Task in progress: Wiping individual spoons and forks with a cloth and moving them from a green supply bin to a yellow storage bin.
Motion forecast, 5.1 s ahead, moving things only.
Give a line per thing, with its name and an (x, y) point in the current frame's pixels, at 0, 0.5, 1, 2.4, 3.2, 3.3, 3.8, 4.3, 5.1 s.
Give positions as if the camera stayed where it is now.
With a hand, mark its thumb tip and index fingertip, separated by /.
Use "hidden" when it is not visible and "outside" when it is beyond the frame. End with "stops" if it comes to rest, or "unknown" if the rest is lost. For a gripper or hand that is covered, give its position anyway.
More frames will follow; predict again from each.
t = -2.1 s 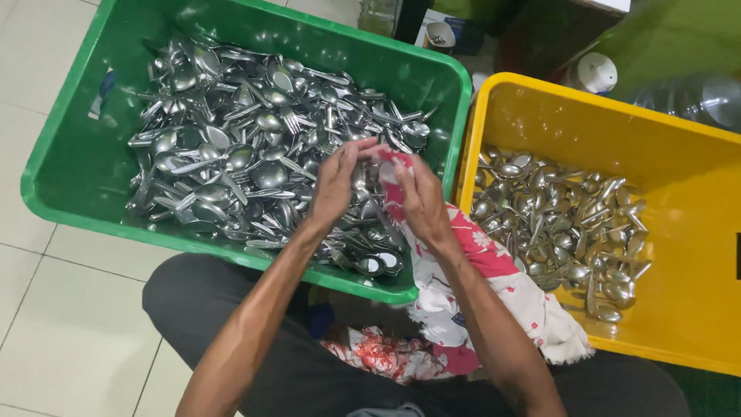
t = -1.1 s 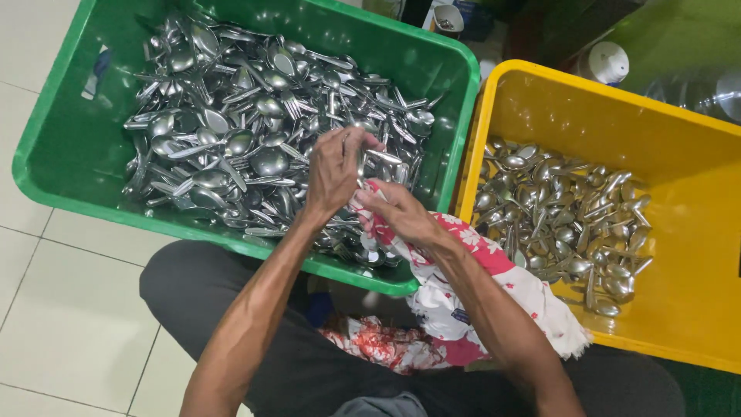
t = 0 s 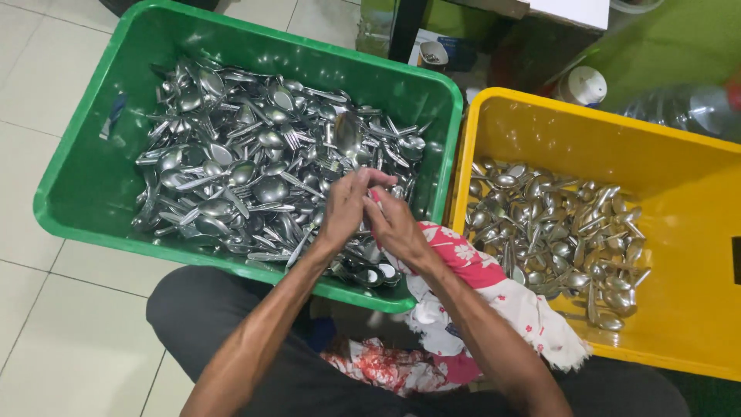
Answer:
red and white floral cloth: (484, 295) (480, 289) (482, 289) (482, 293) (475, 292) (477, 293) (482, 284) (478, 278) (493, 297)
steel spoon: (351, 148) (383, 182) (386, 176) hidden (329, 159) (314, 146) (384, 183) (390, 186) hidden
left hand: (366, 171)/(393, 176) (366, 189)/(382, 205) (370, 200)/(383, 199) (334, 151)/(367, 157) (337, 173)/(356, 168) (326, 166)/(342, 161) (365, 202)/(382, 203) (373, 207)/(385, 199) (355, 165)/(385, 164)
right hand: (364, 201)/(364, 209) (395, 175)/(389, 166) (390, 179)/(385, 168) (376, 201)/(362, 192) (361, 218)/(358, 233) (378, 214)/(363, 215) (418, 157)/(417, 163) (421, 152)/(413, 148) (369, 198)/(363, 188)

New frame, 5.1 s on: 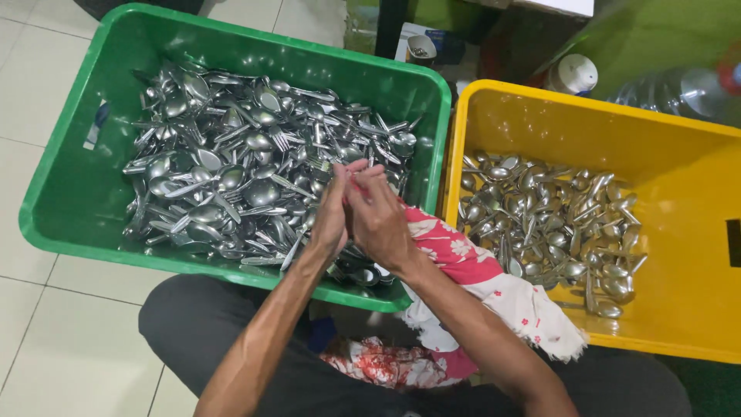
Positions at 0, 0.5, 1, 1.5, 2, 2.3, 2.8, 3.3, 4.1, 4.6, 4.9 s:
red and white floral cloth: (480, 290) (468, 287) (468, 287) (465, 282) (469, 272) (475, 285) (495, 275) (509, 310) (478, 220) (438, 231) (439, 228)
steel spoon: hidden hidden (308, 159) (364, 184) (323, 156) hidden hidden hidden hidden hidden hidden
left hand: (333, 165)/(365, 161) (312, 160)/(339, 168) (320, 172)/(338, 169) (350, 201)/(368, 195) (327, 183)/(329, 164) (431, 154)/(428, 108) (442, 254)/(449, 261) (498, 318)/(489, 261) (460, 295)/(445, 298) (375, 165)/(378, 161) (366, 144)/(369, 136)
right hand: (350, 197)/(344, 188) (339, 218)/(337, 226) (344, 212)/(342, 224) (383, 154)/(383, 156) (382, 155)/(373, 161) (395, 156)/(379, 156) (513, 246)/(506, 194) (534, 303)/(533, 277) (491, 123)/(476, 125) (444, 126)/(436, 119) (447, 121)/(431, 135)

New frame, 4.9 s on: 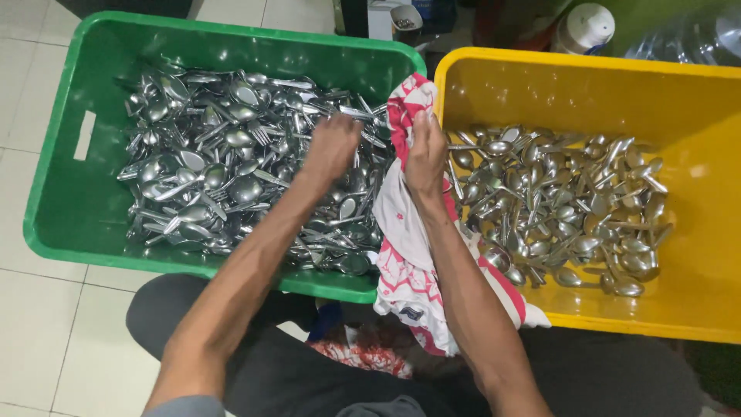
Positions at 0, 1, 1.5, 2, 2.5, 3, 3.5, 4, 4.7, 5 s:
red and white floral cloth: (421, 232) (423, 246) (419, 272) (421, 270) (417, 260) (417, 274) (418, 257) (407, 264) (423, 275) (425, 272)
steel fork: hidden hidden (321, 188) (328, 190) (290, 189) (317, 193) (328, 175) (323, 156) (319, 189) (337, 187)
left hand: (348, 141)/(351, 133) (302, 196)/(293, 190) (313, 200)/(329, 205) (310, 207)/(328, 211) (296, 201)/(313, 205) (317, 208)/(329, 212) (312, 210)/(326, 216) (318, 197)/(329, 203) (322, 200)/(329, 205) (350, 219)/(348, 203)
right hand: (421, 116)/(407, 131) (411, 127)/(402, 139) (349, 164)/(339, 146) (358, 156)/(348, 147) (384, 143)/(383, 129) (343, 171)/(330, 159) (381, 140)/(377, 138) (349, 172)/(352, 172) (326, 179)/(323, 174) (328, 179)/(343, 167)

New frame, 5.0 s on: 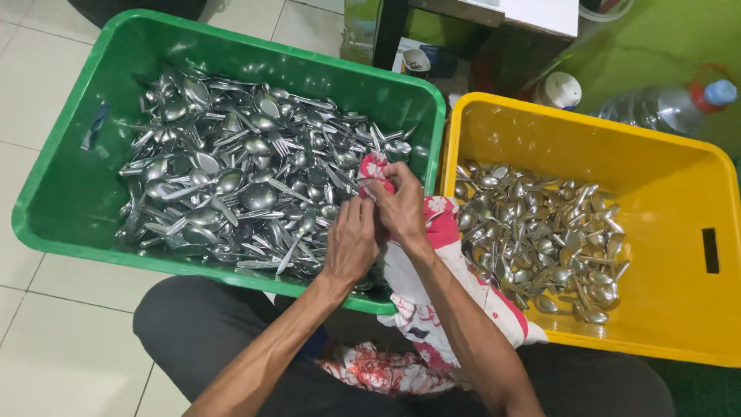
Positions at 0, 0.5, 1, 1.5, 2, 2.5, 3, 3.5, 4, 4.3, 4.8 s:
red and white floral cloth: (443, 276) (425, 266) (421, 274) (425, 277) (440, 266) (425, 270) (422, 273) (432, 274) (440, 272) (434, 268) (430, 259)
steel fork: (366, 191) (365, 184) (363, 177) (317, 179) (419, 106) (361, 151) (278, 149) (367, 191) (347, 199) (367, 179) (373, 194)
left hand: (372, 223)/(373, 208) (389, 215)/(376, 225) (344, 174)/(359, 180) (288, 150)/(316, 161) (407, 240)/(416, 242) (357, 183)/(360, 177) (285, 159)/(305, 153) (353, 207)/(365, 215) (344, 204)/(353, 197) (350, 205)/(359, 203) (354, 206)/(361, 201)
right hand: (363, 182)/(375, 173) (393, 179)/(392, 161) (364, 212)/(357, 202) (358, 220)/(361, 230) (415, 161)/(405, 173) (380, 183)/(372, 195) (371, 207)/(366, 216) (375, 164)/(376, 171) (360, 191)/(353, 185) (366, 176)/(360, 173) (413, 156)/(407, 150)

